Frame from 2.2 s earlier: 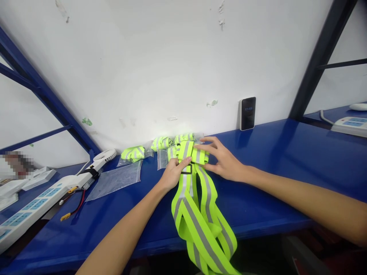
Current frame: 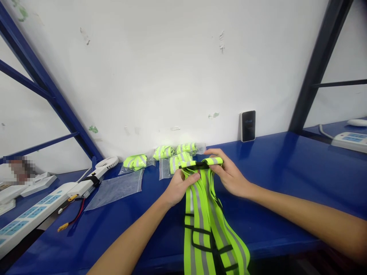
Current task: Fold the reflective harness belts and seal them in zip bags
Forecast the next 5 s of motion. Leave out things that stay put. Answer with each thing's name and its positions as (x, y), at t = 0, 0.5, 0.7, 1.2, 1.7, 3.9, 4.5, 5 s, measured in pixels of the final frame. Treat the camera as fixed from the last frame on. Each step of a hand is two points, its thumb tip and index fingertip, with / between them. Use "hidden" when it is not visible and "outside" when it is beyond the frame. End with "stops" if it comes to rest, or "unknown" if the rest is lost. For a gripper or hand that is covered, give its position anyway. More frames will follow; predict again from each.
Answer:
neon yellow reflective harness belt: (205, 206) (206, 212) (207, 212) (209, 213) (208, 211) (209, 212) (204, 213) (204, 216)
left hand: (198, 173)/(200, 170) (197, 169)/(197, 177) (197, 171)/(195, 176) (193, 167)/(196, 173) (194, 168)/(195, 166) (195, 167)/(189, 157) (196, 169)/(192, 158) (195, 169)/(191, 160)
right hand: (208, 164)/(203, 155) (200, 168)/(199, 174) (198, 170)/(202, 177) (205, 165)/(205, 172) (202, 172)/(197, 167) (211, 161)/(205, 160) (205, 173)/(199, 152) (204, 167)/(201, 161)

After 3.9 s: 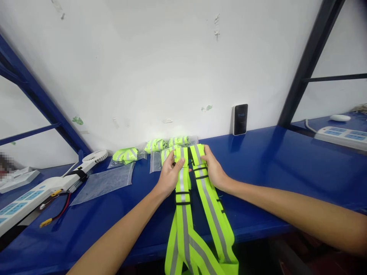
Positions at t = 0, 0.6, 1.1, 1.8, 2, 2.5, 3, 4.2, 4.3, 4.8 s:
left hand: (185, 159)/(180, 150) (186, 161)/(183, 151) (185, 161)/(181, 153) (181, 168)/(183, 160) (182, 167)/(181, 147) (184, 164)/(180, 149) (188, 166)/(189, 158) (180, 155)/(189, 154) (181, 156)/(186, 153) (186, 168)/(177, 145)
right hand: (201, 153)/(196, 153) (195, 165)/(189, 145) (193, 159)/(192, 153) (194, 163)/(189, 151) (194, 161)/(192, 147) (195, 159)/(193, 143) (195, 161)/(192, 145) (198, 162)/(189, 150) (199, 163)/(189, 152) (191, 163)/(187, 152)

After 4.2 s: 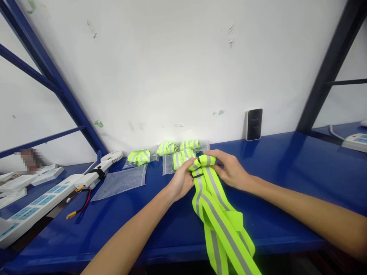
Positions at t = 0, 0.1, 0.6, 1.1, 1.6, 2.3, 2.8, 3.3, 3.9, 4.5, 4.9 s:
neon yellow reflective harness belt: (215, 202) (214, 203) (210, 201) (209, 204) (209, 201) (216, 201) (208, 186) (209, 185) (211, 182) (209, 180) (203, 174)
left hand: (194, 159)/(202, 158) (195, 160)/(199, 157) (201, 172)/(190, 149) (201, 174)/(195, 160) (200, 165)/(197, 158) (195, 158)/(196, 158) (189, 157)/(188, 152) (190, 157)/(188, 150) (196, 160)/(190, 150) (201, 169)/(197, 161) (196, 167)/(193, 161)
right hand: (212, 166)/(203, 154) (212, 167)/(203, 156) (205, 167)/(200, 156) (205, 173)/(201, 168) (205, 168)/(202, 159) (206, 169)/(203, 161) (206, 169)/(198, 163) (200, 175)/(200, 172) (202, 170)/(198, 167) (204, 173)/(202, 159) (205, 170)/(198, 160)

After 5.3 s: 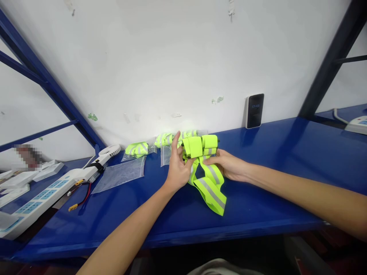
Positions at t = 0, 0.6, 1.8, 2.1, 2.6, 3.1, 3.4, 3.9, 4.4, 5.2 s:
neon yellow reflective harness belt: (204, 162) (199, 165) (204, 152) (203, 152) (204, 154) (207, 152) (205, 153) (204, 156) (202, 163) (209, 157)
left hand: (198, 156)/(186, 137) (192, 158)/(190, 150) (201, 159)/(199, 151) (201, 159)/(200, 152) (203, 161)/(198, 149) (205, 170)/(209, 151) (205, 166)/(204, 165) (206, 166)/(200, 169) (203, 165)/(198, 148) (214, 187)/(213, 153)
right hand: (202, 164)/(198, 153) (207, 148)/(196, 147) (207, 150)/(208, 140) (207, 150)/(208, 138) (208, 154)/(207, 140) (212, 145)/(211, 139) (207, 153)/(210, 143) (207, 157)/(206, 145) (207, 164)/(203, 151) (206, 146)/(206, 147)

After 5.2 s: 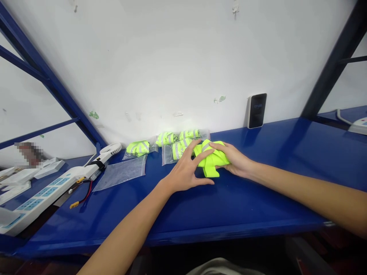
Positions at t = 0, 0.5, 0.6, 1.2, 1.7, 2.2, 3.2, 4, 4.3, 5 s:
neon yellow reflective harness belt: (211, 156) (208, 155) (208, 155) (207, 155) (208, 151) (212, 145) (206, 157) (212, 145) (211, 153) (208, 158)
clear plastic zip bag: (122, 173) (122, 173) (122, 173) (122, 173) (122, 173) (122, 173) (127, 162) (171, 161) (172, 159) (171, 165)
left hand: (216, 186)/(215, 152) (208, 163)/(197, 137) (208, 163)/(196, 138) (207, 165)/(198, 144) (207, 161)/(198, 141) (190, 169)/(190, 142) (154, 172)/(146, 142) (203, 169)/(205, 139) (203, 172)/(204, 139) (208, 174)/(214, 148)
right hand: (209, 145)/(209, 146) (208, 146)/(209, 147) (207, 147)/(209, 147) (207, 153)/(204, 145) (208, 150)/(205, 139) (209, 148)/(209, 137) (207, 163)/(198, 153) (211, 140)/(210, 137) (207, 148)/(205, 144) (203, 152)/(205, 150)

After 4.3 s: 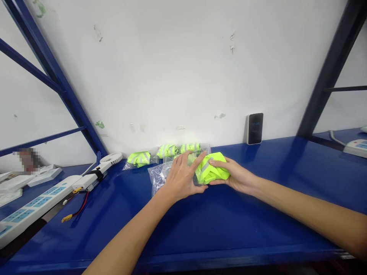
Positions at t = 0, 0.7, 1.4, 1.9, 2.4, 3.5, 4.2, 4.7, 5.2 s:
neon yellow reflective harness belt: (213, 168) (210, 172) (211, 171) (210, 173) (211, 173) (208, 176) (205, 179) (200, 185) (182, 181)
clear plastic zip bag: (175, 173) (174, 178) (173, 181) (174, 182) (177, 182) (187, 189) (190, 191) (197, 190) (202, 188)
left hand: (205, 187)/(207, 154) (210, 189)/(216, 163) (216, 191)/(199, 156) (216, 192)/(204, 155) (217, 189)/(209, 158) (216, 190)/(204, 164) (210, 194)/(204, 160) (213, 198)/(214, 166) (220, 194)/(222, 168)
right hand: (209, 162)/(206, 158) (205, 166)/(206, 164) (207, 165)/(207, 161) (205, 169)/(204, 164) (205, 171)/(204, 166) (203, 173)/(202, 160) (215, 177)/(201, 171) (206, 187)/(202, 175) (201, 191)/(204, 186)

